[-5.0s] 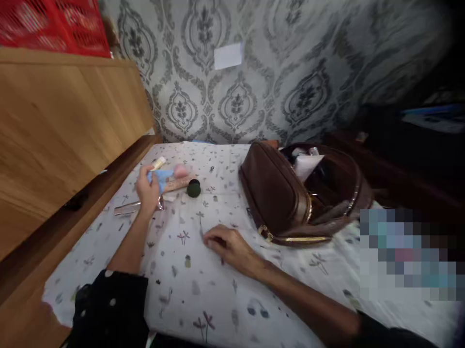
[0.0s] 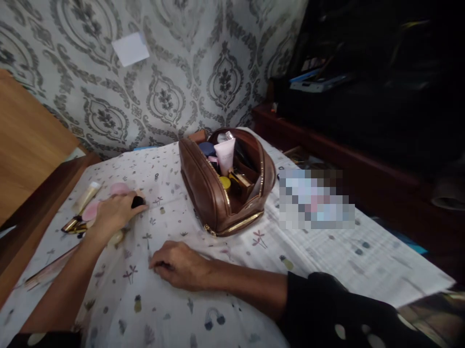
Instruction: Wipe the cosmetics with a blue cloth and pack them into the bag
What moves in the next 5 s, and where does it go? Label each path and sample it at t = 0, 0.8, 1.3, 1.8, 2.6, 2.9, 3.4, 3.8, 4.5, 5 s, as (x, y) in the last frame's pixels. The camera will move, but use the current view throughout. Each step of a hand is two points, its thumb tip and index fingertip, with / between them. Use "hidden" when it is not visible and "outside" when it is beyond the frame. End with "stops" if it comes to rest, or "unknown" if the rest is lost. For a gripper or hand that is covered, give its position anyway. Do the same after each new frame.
blue cloth: hidden (134, 217) (152, 232) (148, 243) (123, 228) (142, 245) (153, 248) (146, 261) (154, 263) (137, 259)
small jar with black lid: (138, 202) (148, 199) (171, 211) (157, 219) (157, 213) stops
jar with green lid: (130, 211) (130, 211) (130, 211) (130, 211) (123, 207) (150, 222) (167, 242) (159, 249) (160, 239) (152, 250)
left hand: (145, 202)/(137, 200) (148, 203)/(147, 191) (166, 214)/(171, 201) (158, 217)/(155, 219) (130, 206)/(119, 204) (151, 222)/(144, 216) (161, 231)/(162, 227) (151, 221)/(158, 223) (143, 224)/(155, 221) (134, 218)/(157, 228)
right hand: (158, 269)/(149, 270) (158, 272)/(149, 270) (165, 223)/(166, 213) (161, 236)/(161, 218) (159, 233)/(163, 209) (156, 239)/(159, 215) (153, 264)/(150, 231) (150, 271)/(146, 240) (148, 263)/(153, 228) (149, 271)/(147, 240)

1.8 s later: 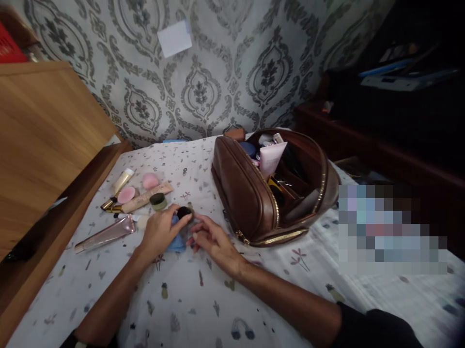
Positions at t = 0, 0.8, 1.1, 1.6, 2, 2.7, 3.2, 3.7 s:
blue cloth: (176, 238) (152, 218) (172, 240) (184, 245) (176, 256) (184, 260) (167, 253) (175, 253)
jar with green lid: (158, 201) (155, 198) (181, 219) (198, 242) (189, 247) (192, 237) (185, 248) (186, 239)
left hand: (188, 214)/(183, 214) (160, 197)/(150, 194) (182, 218)/(175, 210) (193, 230)/(193, 225) (184, 218)/(187, 220) (177, 220)/(185, 218) (168, 212)/(186, 225) (171, 219)/(187, 224)
right hand: (191, 234)/(190, 216) (192, 232)/(193, 207) (190, 238)/(190, 212) (182, 260)/(180, 227) (180, 267)/(177, 236) (179, 259)/(183, 224) (181, 269)/(179, 237) (180, 256)/(182, 227)

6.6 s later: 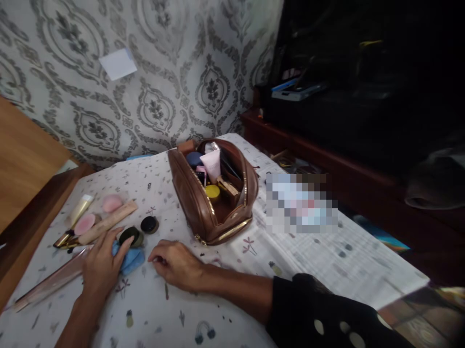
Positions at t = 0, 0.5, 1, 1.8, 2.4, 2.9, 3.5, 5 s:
blue cloth: (130, 258) (83, 235) (102, 248) (147, 276) (141, 272) (132, 268) (131, 274) (145, 274)
jar with green lid: (131, 238) (111, 237) stops
round jar with pink lid: (85, 224) (85, 224) (109, 231) (160, 246) (157, 253) (158, 262) (151, 271) (162, 254)
left hand: (131, 237)/(126, 229) (85, 216)/(79, 220) unknown
right hand: (156, 263)/(148, 264) (157, 263)/(148, 267) (157, 265)/(147, 268) (155, 248)/(155, 226) (158, 248)/(156, 228) (156, 267)/(155, 234) (146, 281)/(153, 271) (155, 267)/(155, 260)

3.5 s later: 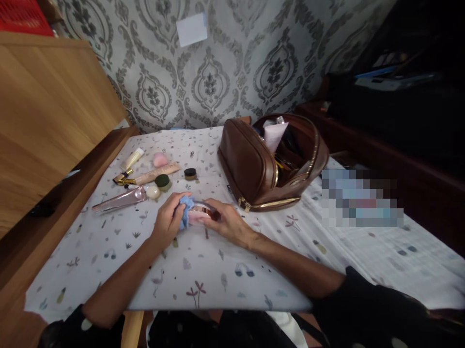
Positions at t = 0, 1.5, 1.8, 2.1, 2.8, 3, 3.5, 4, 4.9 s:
blue cloth: (185, 210) (203, 210) (197, 204) (184, 208) (188, 215) (188, 217) (188, 219) (192, 210) (186, 208)
round jar with pink lid: (201, 214) (209, 204) (205, 204) (201, 204) (205, 200) (205, 202) (209, 212) (205, 200) (203, 207)
left hand: (183, 203)/(191, 195) (195, 214)/(207, 204) (191, 208)/(201, 198) (184, 201)/(187, 197) (192, 206)/(194, 197) (192, 206)/(194, 195) (194, 208)/(196, 194) (204, 217)/(191, 183) (188, 207)/(190, 197)
right hand: (197, 218)/(201, 215) (203, 212)/(203, 207) (201, 212)/(204, 208) (201, 212)/(202, 198) (206, 202)/(206, 193) (204, 205)/(207, 196) (199, 218)/(198, 200) (208, 197)/(209, 196) (196, 227)/(199, 200)

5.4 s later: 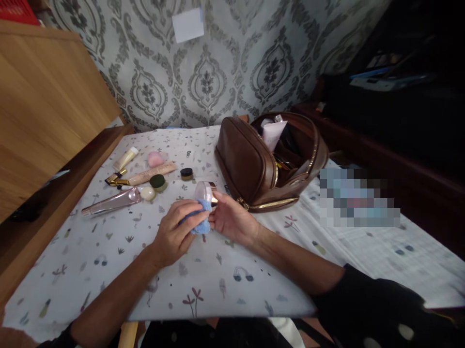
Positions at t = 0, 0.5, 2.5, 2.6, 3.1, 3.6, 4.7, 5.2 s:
blue cloth: (203, 218) (194, 222) hidden hidden hidden hidden (230, 149) hidden
round jar with pink lid: (206, 194) (205, 201) (346, 131) (346, 131) (344, 134) (339, 134) (324, 139) (298, 161)
bottle with yellow cap: hidden hidden (279, 158) (279, 158) (279, 158) hidden (269, 152) (268, 147)
left hand: (197, 223)/(211, 212) (193, 219)/(203, 213) (255, 154)/(254, 157) (250, 154)/(247, 153) (258, 155)/(254, 160) unknown
right hand: (211, 193)/(202, 202) (209, 198)/(204, 199) (301, 156)/(304, 151) (304, 156)/(303, 150) (312, 154)/(308, 149) (308, 156)/(306, 149) (305, 162)/(292, 146) (283, 176)/(270, 173)

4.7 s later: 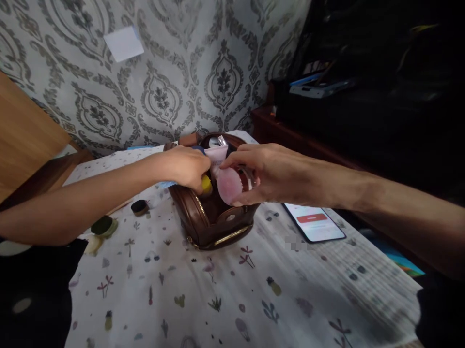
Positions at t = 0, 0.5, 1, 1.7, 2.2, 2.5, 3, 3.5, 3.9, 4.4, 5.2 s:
blue cloth: (167, 184) hidden hidden (148, 168) (147, 168) (150, 168) (150, 169) (145, 170) stops
round jar with pink lid: (232, 185) (221, 204) (219, 205) (218, 205) (218, 205) (218, 205) (218, 205) (218, 205) (218, 205) (218, 205) hidden
bottle with yellow cap: (206, 184) (202, 180) (198, 176) (181, 153) (179, 147) (182, 147) (182, 149) (177, 150) (174, 151) stops
right hand: (234, 199)/(223, 178) (222, 210)/(210, 206) (212, 203)/(208, 201) (184, 184)/(187, 170) (185, 174)/(180, 158) (190, 176)/(185, 173) (214, 207)/(206, 204) (201, 199)/(199, 194) (187, 184)/(181, 169) (194, 190)/(192, 169) (208, 200)/(203, 196)

